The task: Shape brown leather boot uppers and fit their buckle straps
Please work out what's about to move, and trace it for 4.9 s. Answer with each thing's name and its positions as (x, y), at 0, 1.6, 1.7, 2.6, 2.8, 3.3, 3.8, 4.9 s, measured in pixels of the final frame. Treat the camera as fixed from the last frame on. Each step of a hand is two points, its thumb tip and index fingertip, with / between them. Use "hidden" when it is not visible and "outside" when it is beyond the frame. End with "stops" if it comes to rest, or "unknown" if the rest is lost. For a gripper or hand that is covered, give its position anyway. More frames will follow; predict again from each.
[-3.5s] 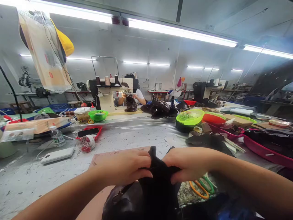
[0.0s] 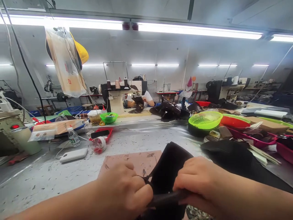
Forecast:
dark brown leather boot upper with buckle strap: (166, 183) (145, 188) (144, 187) (144, 186) (145, 186) (141, 187) (141, 185) (140, 181)
left hand: (147, 193)/(139, 205) (119, 174)/(124, 181) unknown
right hand: (178, 194)/(180, 198) (168, 155)/(164, 152) (166, 166)/(165, 159) (173, 167)/(171, 166) (163, 183)/(160, 184) (150, 181)/(146, 179) (149, 182)/(148, 181) (158, 184)/(160, 186)

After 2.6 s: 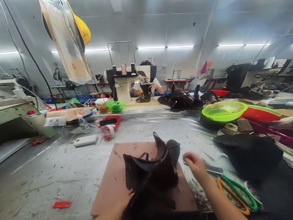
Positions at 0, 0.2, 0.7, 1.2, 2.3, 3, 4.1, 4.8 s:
dark brown leather boot upper with buckle strap: (153, 174) (153, 174) (150, 174) (150, 173) (149, 170) (149, 168) (146, 148) (147, 150)
left hand: (137, 215)/(145, 193) (139, 203)/(142, 194) (133, 184)/(137, 182) (129, 180)/(135, 182) (127, 176)/(137, 174) (127, 176)/(134, 172) (149, 172)/(154, 167) (151, 170)/(150, 171)
right hand: (183, 158)/(181, 157) (173, 173)/(169, 173) (160, 171)/(155, 168) (159, 172)/(157, 170) (169, 174)/(170, 177) (168, 176)/(166, 177) (163, 162)/(162, 164) (163, 170)/(157, 166)

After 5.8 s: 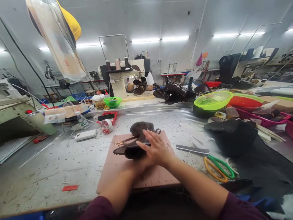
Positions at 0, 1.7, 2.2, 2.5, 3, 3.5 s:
dark brown leather boot upper with buckle strap: (136, 142) (145, 142) (146, 141) (147, 140) (148, 140) (142, 147)
left hand: (166, 143)/(166, 140) (143, 161)/(147, 158) unknown

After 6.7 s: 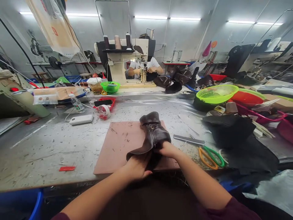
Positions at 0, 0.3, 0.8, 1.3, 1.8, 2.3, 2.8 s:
left hand: (151, 175)/(152, 153) (150, 180)/(156, 158) (150, 152)/(153, 150) (146, 154)/(151, 141) (138, 166)/(144, 162) (165, 168)/(163, 150) (165, 174)/(163, 150)
right hand: (155, 150)/(152, 137) (158, 151)/(152, 136) (156, 149)/(151, 146) (154, 153)/(150, 143) (158, 160)/(154, 147) (170, 145)/(165, 144) unknown

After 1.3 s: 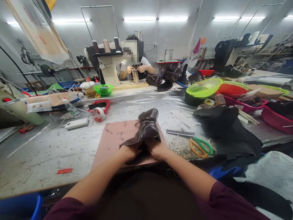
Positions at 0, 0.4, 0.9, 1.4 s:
left hand: (140, 150)/(143, 138) (130, 161)/(137, 157) (157, 161)/(156, 145) (157, 166)/(155, 145)
right hand: (147, 149)/(143, 140) (150, 155)/(147, 143) (161, 140)/(157, 140) unknown

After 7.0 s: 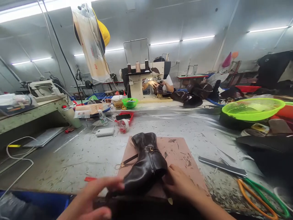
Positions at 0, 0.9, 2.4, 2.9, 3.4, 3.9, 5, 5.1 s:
dark brown leather boot upper with buckle strap: (146, 163) (142, 161) (149, 169) (152, 164) (155, 171) (159, 177) (154, 178) (156, 178)
left hand: (114, 210)/(123, 181) (138, 195)/(142, 176) (123, 162)/(122, 162) (138, 160)/(135, 157) (140, 157)/(136, 154) (151, 163)/(148, 159) (151, 157)/(151, 148) (152, 155)/(151, 147)
right hand: (168, 184)/(165, 176) (141, 171)/(138, 173) (184, 125)/(182, 133) (154, 134)/(155, 138) (136, 144)/(135, 146) (155, 159)/(153, 158) (166, 151)/(165, 149) (165, 159)/(161, 155)

